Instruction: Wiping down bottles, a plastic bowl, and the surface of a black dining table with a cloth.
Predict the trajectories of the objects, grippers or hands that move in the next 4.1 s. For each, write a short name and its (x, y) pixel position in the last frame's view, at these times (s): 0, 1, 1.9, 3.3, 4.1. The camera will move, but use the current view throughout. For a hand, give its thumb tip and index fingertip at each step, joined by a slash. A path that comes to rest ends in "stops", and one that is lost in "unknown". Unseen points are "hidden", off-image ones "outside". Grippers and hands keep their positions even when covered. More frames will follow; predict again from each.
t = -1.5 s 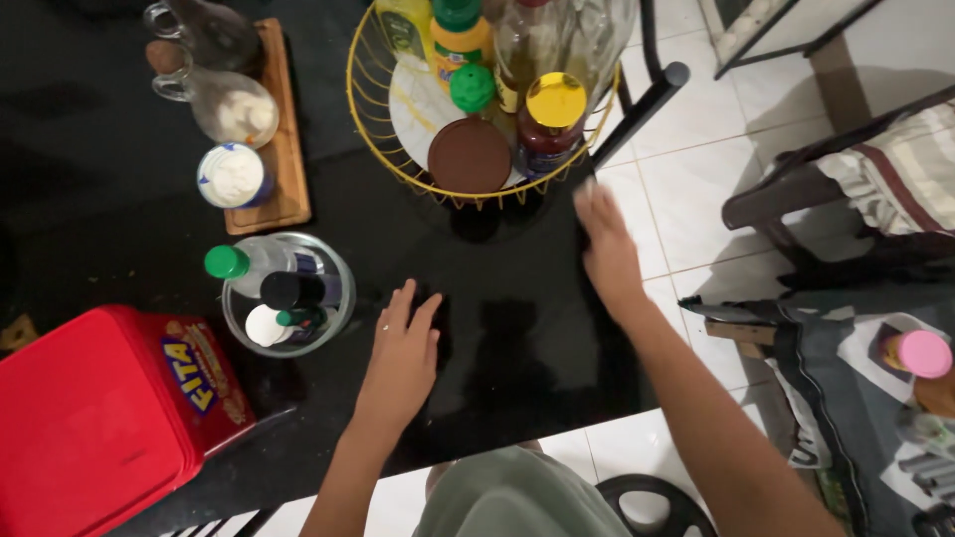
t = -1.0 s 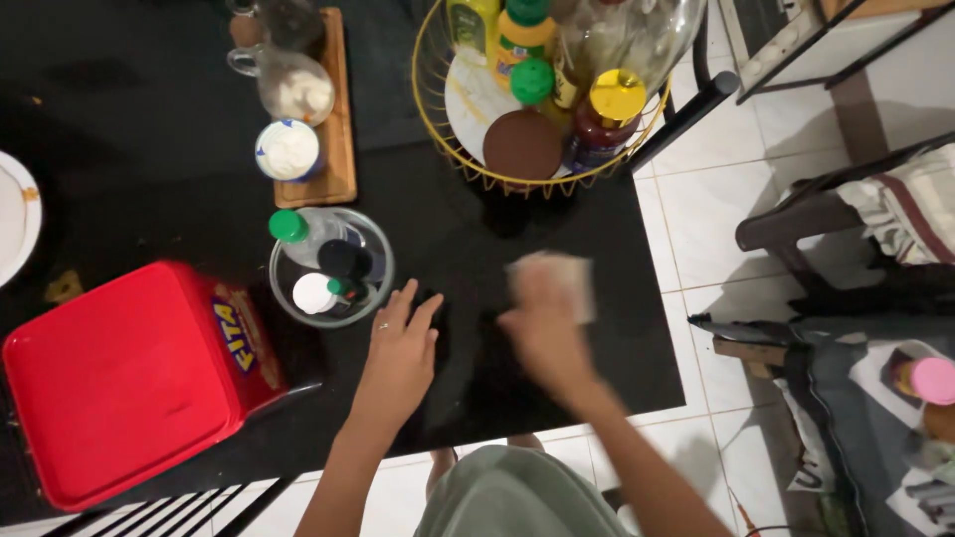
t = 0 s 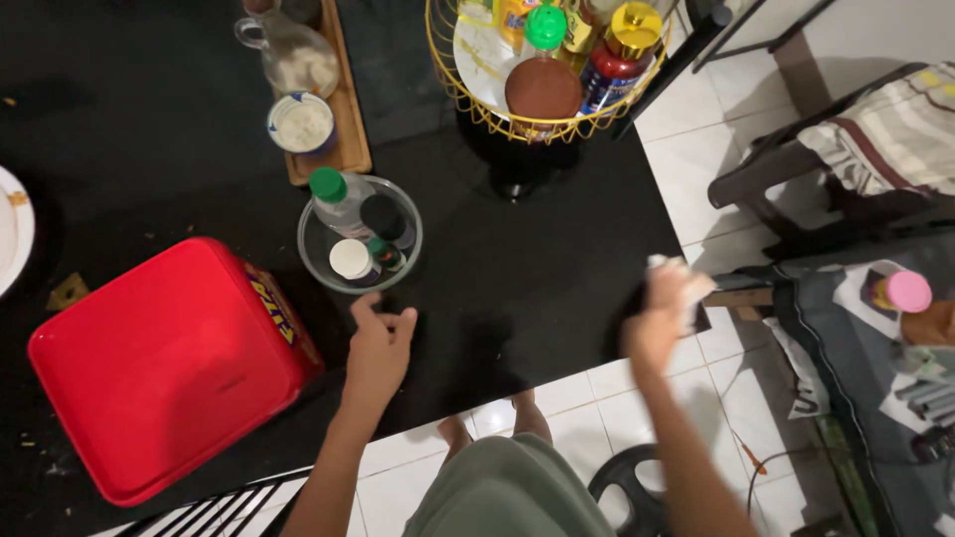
small white cloth: (679, 283) (575, 338) (595, 222) (554, 258) (556, 264)
left hand: (411, 316)/(380, 298) (364, 281)/(348, 276) (319, 305)/(297, 300) (253, 391)/(307, 379) (256, 393)/(307, 382)
right hand: (653, 308)/(659, 267) (580, 374)/(564, 347) (552, 237)/(572, 209) (558, 257)/(563, 259) (555, 283)/(547, 278)

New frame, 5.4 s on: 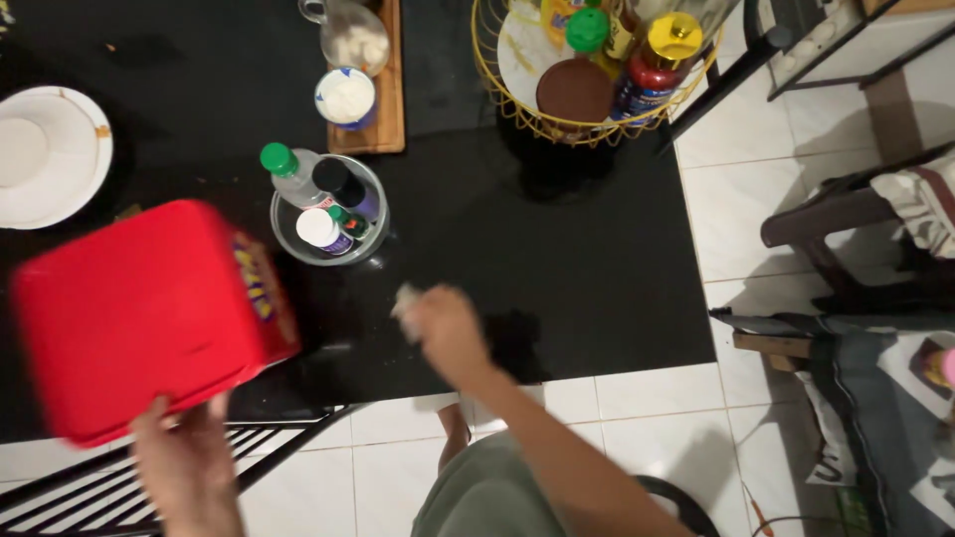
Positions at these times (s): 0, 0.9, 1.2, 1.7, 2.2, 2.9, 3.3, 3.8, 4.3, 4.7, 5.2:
small white cloth: (406, 307) (484, 198) (646, 193) (652, 202) (636, 289) (648, 289) (619, 303) (580, 322) (537, 343) (506, 347) (513, 274)
red Fita biscuit tub: (146, 321) (193, 365) (281, 306) (481, 261) (485, 263) (494, 276) (637, 230) (636, 243) (662, 223) (658, 239) (658, 239)
left hand: (159, 402)/(163, 386) (116, 492)/(104, 450) (229, 451)/(213, 404) (385, 350)/(389, 343) (393, 351)/(395, 349) (407, 351)/(403, 351) (521, 278)/(510, 293) (528, 278)/(527, 276) (577, 222)/(566, 229) (545, 227)/(531, 227) (262, 315)/(261, 308)
right hand: (419, 321)/(415, 318) (504, 207)/(494, 202) (664, 226)/(649, 198) (677, 231)/(657, 198) (650, 330)/(643, 295) (664, 332)/(648, 291) (578, 345)/(595, 316) (626, 358)/(631, 328) (541, 388)/(542, 348) (513, 388)/(512, 348) (521, 287)/(518, 282)

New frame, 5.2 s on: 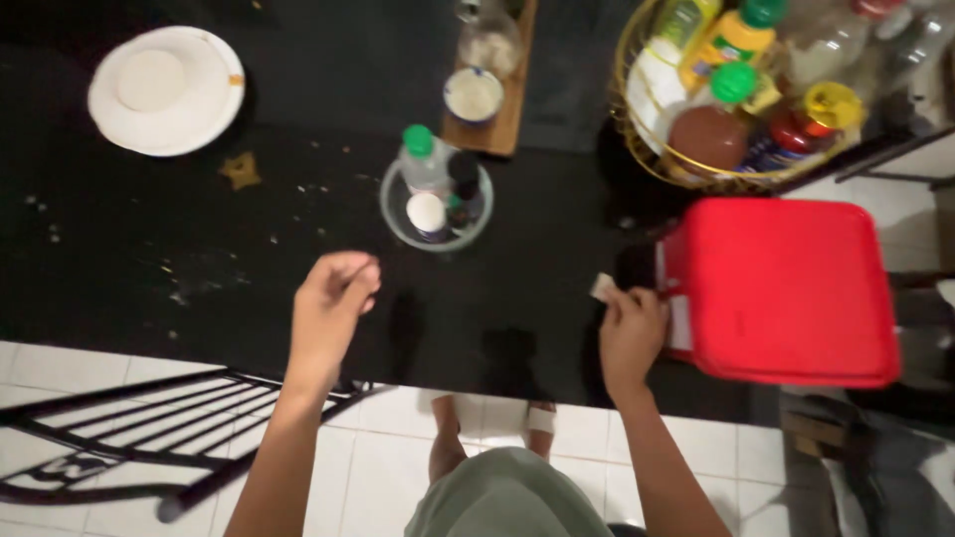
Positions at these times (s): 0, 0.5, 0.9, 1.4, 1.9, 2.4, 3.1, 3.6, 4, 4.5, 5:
small white cloth: (604, 288) (423, 290) (578, 372) (503, 337) (492, 322) (467, 297) (467, 321) (493, 306) (517, 292) (553, 312) (344, 287)
clear plastic bowl holding small bottles: (436, 198) (436, 198) (436, 198) (438, 183) (520, 201) (818, 266) (804, 279) stops
left hand: (371, 276)/(369, 269) (322, 270)/(322, 259) (399, 218)/(360, 204) (408, 212)/(404, 182) (470, 215)/(474, 171) (757, 257)/(766, 205) (715, 300)/(680, 256) (675, 280)/(645, 250) (330, 223)/(328, 210) (320, 258)/(353, 289) (348, 332)/(344, 321)
right hand: (610, 302)/(607, 296) (444, 308)/(437, 294) (589, 378)/(592, 375) (517, 347)/(514, 347) (507, 320)/(505, 314) (460, 321)/(461, 298) (475, 333)/(468, 315) (497, 312)/(494, 317) (528, 298)/(521, 294) (566, 329)/(571, 325) (352, 286)/(353, 280)

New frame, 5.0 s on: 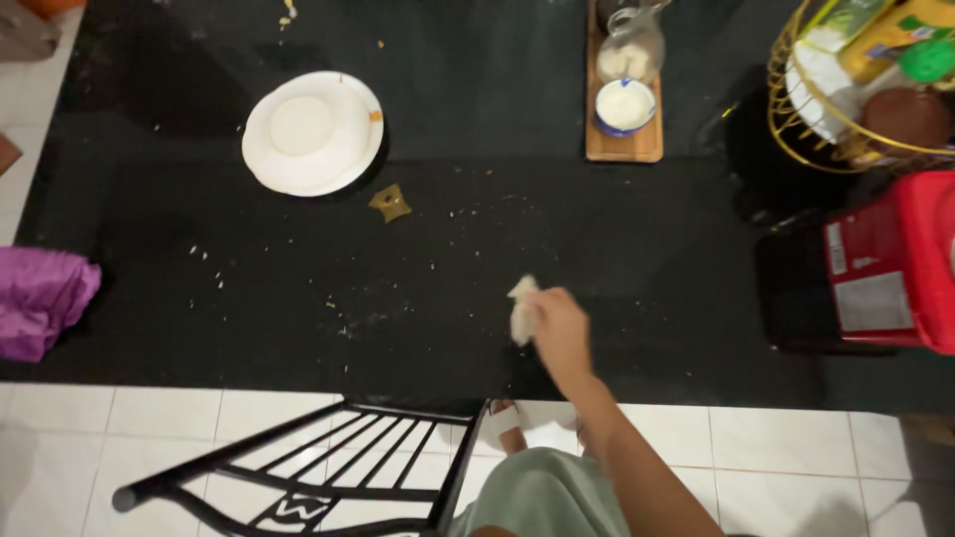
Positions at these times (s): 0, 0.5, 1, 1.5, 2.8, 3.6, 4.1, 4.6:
small white cloth: (524, 309) (603, 288) (665, 258) (660, 261) (630, 303) (625, 307) (640, 292) (673, 267)
left hand: (609, 358)/(574, 345) (546, 377)/(523, 314) (536, 347)/(518, 305) (532, 340)/(515, 306) (538, 346)/(523, 314) (551, 345)/(551, 280) stops
right hand: (533, 307)/(531, 301) (612, 317)/(616, 291) (675, 281)/(663, 265) (669, 281)/(660, 271) (645, 316)/(632, 298) (642, 321)/(631, 303) (654, 314)/(643, 305) (679, 288)/(669, 279)

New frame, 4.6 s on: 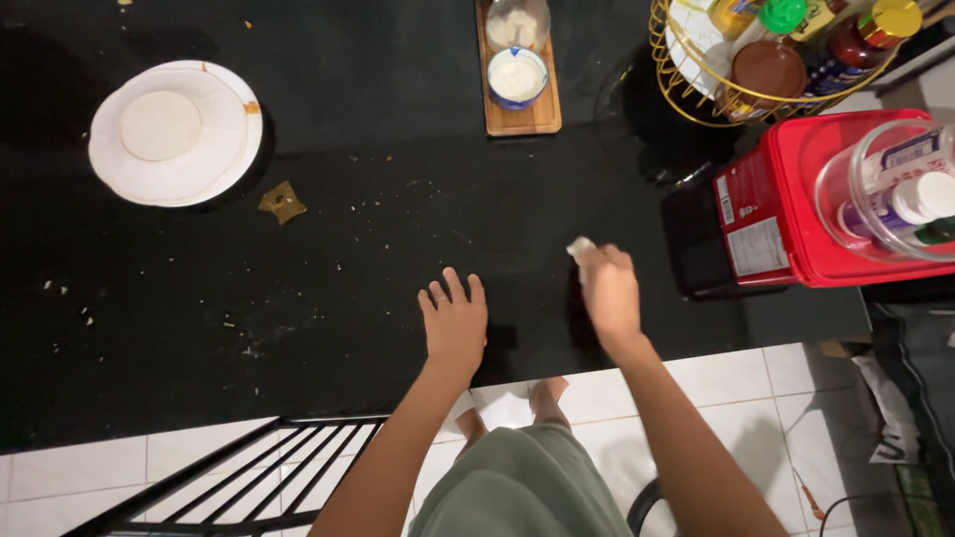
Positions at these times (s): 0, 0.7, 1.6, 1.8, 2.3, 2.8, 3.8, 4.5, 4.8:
small white cloth: (580, 251) (534, 299) (643, 323) (594, 337) (606, 343) (611, 334) (585, 343) (612, 326) (608, 324)
left hand: (477, 338)/(469, 275) (476, 342)/(468, 277) (458, 347)/(459, 288) stops
right hand: (588, 270)/(579, 262) (545, 315)/(543, 306) (640, 330)/(638, 327) (602, 356)/(588, 337) (615, 358)/(613, 338) (615, 352)/(606, 337) (589, 351)/(589, 348) (616, 334)/(621, 321) (598, 330)/(618, 320)

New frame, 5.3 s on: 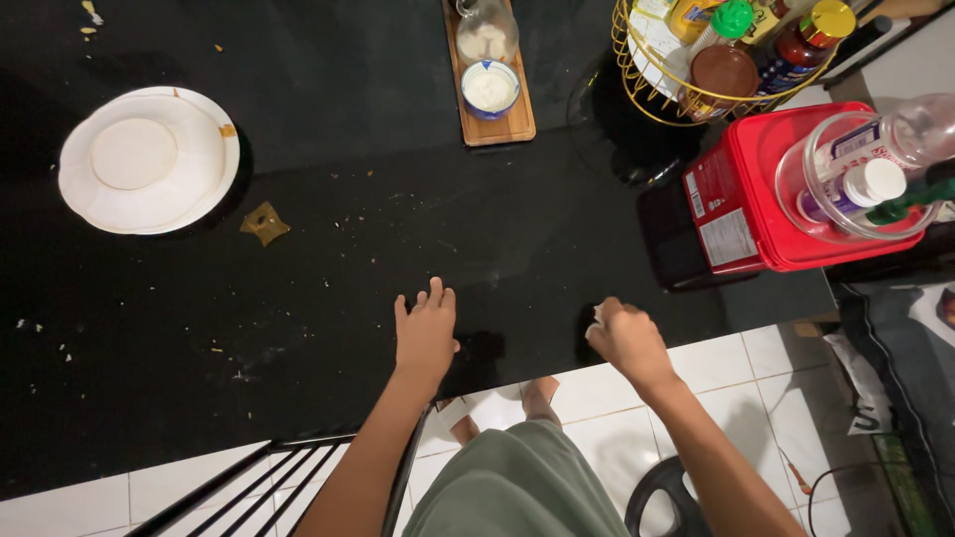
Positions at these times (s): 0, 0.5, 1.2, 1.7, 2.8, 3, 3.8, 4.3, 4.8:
small white cloth: (598, 313) (601, 309) (593, 317) (596, 305) (591, 307) (599, 302) (586, 333) (439, 274) (546, 266)
left hand: (450, 348)/(446, 290) (451, 348)/(447, 291) (449, 348)/(445, 290) (451, 349)/(444, 293) (449, 345)/(445, 290) (449, 349)/(444, 291) (449, 348)/(444, 294) (449, 346)/(442, 293) (480, 342)/(456, 282)
right hand: (596, 326)/(605, 315) (609, 333)/(602, 314) (602, 338)/(596, 327) (606, 330)/(599, 311) (600, 314)/(595, 316) (604, 314)/(603, 316) (601, 345)/(587, 338) (447, 281)/(448, 276) (558, 286)/(550, 279)

